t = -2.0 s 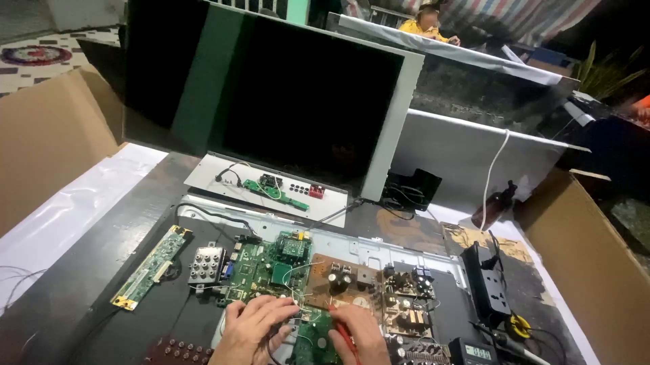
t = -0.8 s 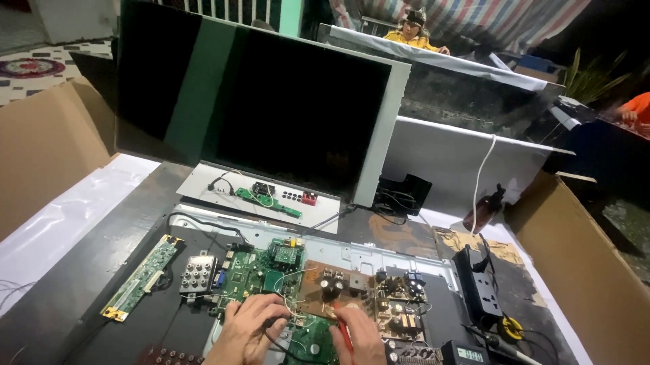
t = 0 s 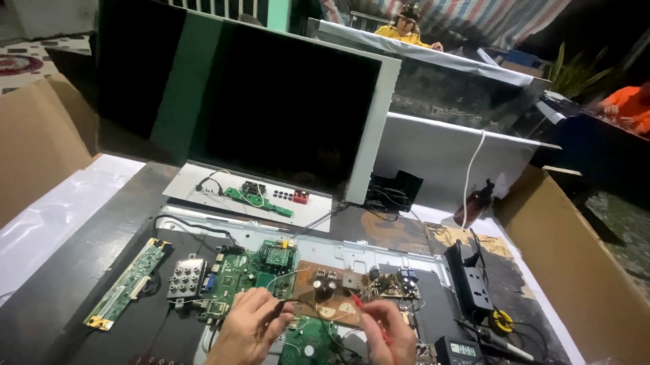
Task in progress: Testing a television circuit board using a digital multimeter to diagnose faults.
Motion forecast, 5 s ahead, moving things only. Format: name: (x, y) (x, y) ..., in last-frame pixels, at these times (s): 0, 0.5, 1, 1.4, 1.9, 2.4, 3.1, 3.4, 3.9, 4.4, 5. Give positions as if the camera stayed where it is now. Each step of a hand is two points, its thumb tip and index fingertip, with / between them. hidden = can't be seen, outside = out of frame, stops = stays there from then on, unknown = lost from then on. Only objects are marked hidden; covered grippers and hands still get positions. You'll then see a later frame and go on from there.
red multimeter probe: (370, 316) (358, 328) (355, 331) (369, 331) (370, 332) (333, 357) (334, 357) (334, 355) (335, 355) (335, 350) (337, 347)
black multimeter probe: (279, 307) (280, 315) (280, 318) stops
left hand: (287, 316)/(288, 317) (292, 310)/(298, 306) (290, 315)/(298, 306) (292, 316)/(297, 307) (294, 318)/(295, 314) (290, 315)/(291, 314) (290, 316)/(289, 318) (289, 315)/(290, 316) (290, 315)/(291, 315) (290, 317)/(289, 319) (290, 320)/(287, 323)
right hand: (362, 315)/(358, 313) (354, 325)/(346, 321) (352, 327)/(342, 329) (374, 323)/(362, 340) (370, 330)/(360, 336) (335, 354)/outside (332, 354)/(324, 355) (335, 355)/outside (335, 353)/(331, 360) (335, 355)/(343, 359) (331, 340)/(328, 347)

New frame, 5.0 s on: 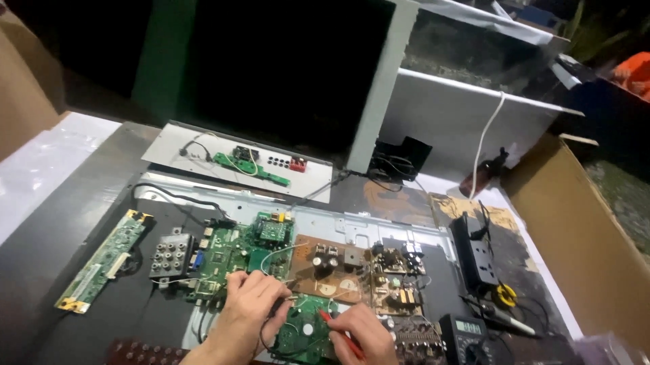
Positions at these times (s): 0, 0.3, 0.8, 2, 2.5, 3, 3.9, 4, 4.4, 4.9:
red multimeter probe: (340, 331) (342, 332) (343, 333) (343, 332) (322, 331) (345, 337) stops
black multimeter probe: (278, 302) (278, 303) (282, 308) (277, 313) (242, 311) (271, 313) stops
left hand: (288, 300)/(285, 303) (290, 301)/(287, 304) (289, 312)/(291, 302) (241, 325)/(293, 304) outside/(256, 302) (255, 345)/(284, 301) (260, 335)/(287, 303) (259, 337)/(286, 303) (262, 340)/(288, 304) (264, 340)/(289, 303)
right hand: (334, 324)/(330, 330) (332, 323)/(329, 330) (334, 325)/(332, 328) (335, 330)/(333, 328) (310, 328)/(310, 326) (334, 332)/(333, 332) stops

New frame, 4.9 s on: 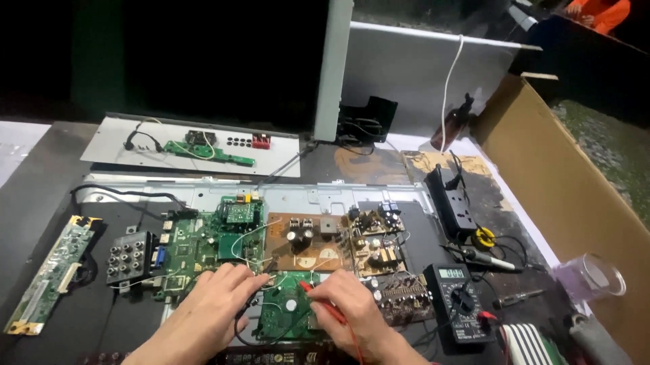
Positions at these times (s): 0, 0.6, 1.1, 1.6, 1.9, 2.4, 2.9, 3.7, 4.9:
black multimeter probe: (254, 292) (256, 291) (251, 287) (243, 280) (248, 280) (244, 281) (246, 279) (242, 276) (241, 274)
left hand: (248, 321)/(268, 280) (252, 321)/(267, 279) (271, 293)/(264, 280) (268, 285)/(260, 273) (263, 285)/(263, 274) (258, 280)/(260, 286) (266, 281)/(265, 278) (259, 280)/(259, 273) (256, 276)/(259, 267)

